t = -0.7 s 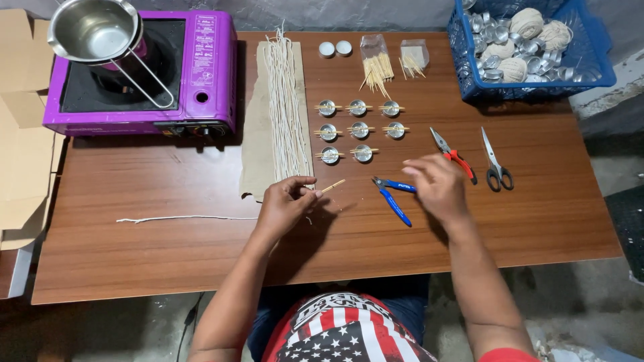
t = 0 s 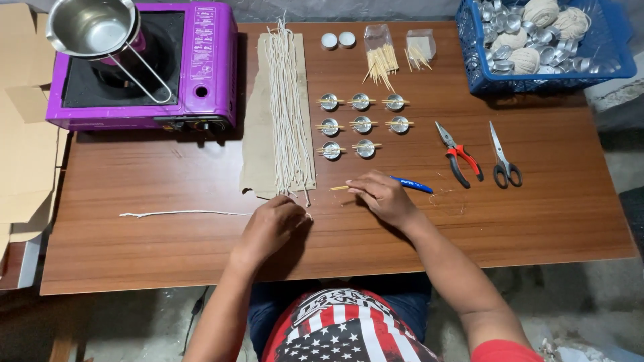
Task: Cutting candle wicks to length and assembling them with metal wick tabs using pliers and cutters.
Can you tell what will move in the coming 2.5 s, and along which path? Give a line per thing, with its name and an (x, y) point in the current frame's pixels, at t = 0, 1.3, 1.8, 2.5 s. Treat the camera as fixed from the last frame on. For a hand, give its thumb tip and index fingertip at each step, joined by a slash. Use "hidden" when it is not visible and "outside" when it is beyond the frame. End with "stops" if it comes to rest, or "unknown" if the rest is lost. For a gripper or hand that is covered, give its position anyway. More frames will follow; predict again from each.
short white wick piece: (308, 215) (327, 181) (327, 185) (329, 192)
left hand: (298, 220)/(305, 215) (326, 185)/(317, 177) (325, 189)/(315, 182) (325, 196)/(316, 194)

